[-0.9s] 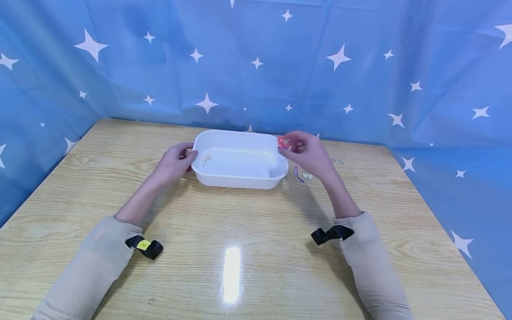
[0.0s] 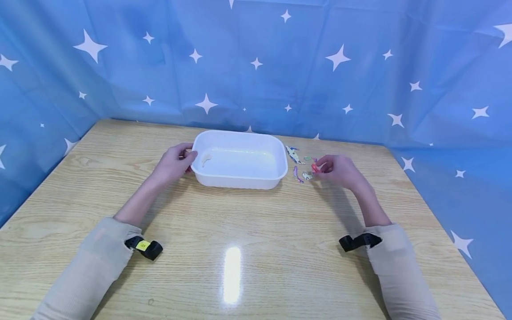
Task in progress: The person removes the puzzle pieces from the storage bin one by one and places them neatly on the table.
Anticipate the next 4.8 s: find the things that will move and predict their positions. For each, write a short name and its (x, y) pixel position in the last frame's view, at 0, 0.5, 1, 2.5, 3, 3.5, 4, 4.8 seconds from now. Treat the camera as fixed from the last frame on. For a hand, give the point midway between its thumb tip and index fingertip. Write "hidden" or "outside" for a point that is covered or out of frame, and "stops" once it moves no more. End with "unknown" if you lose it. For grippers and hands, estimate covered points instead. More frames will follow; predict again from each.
right hand: (322, 172) (326, 177) (326, 172) (241, 147) (216, 151) (208, 154) (212, 162) (214, 158)

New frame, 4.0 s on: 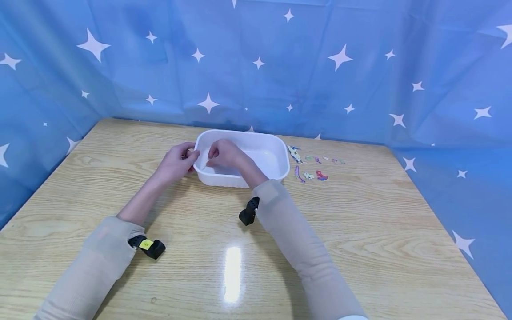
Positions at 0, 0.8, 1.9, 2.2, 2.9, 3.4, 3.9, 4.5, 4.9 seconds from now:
pale yellow puzzle piece: hidden (209, 157) (228, 153) (239, 148) (264, 147) (304, 152) (335, 164) (339, 172) (338, 176)
right hand: (214, 161) (216, 158) (233, 152) (241, 151) (266, 149) (307, 152) (337, 164) (342, 174) (343, 178)

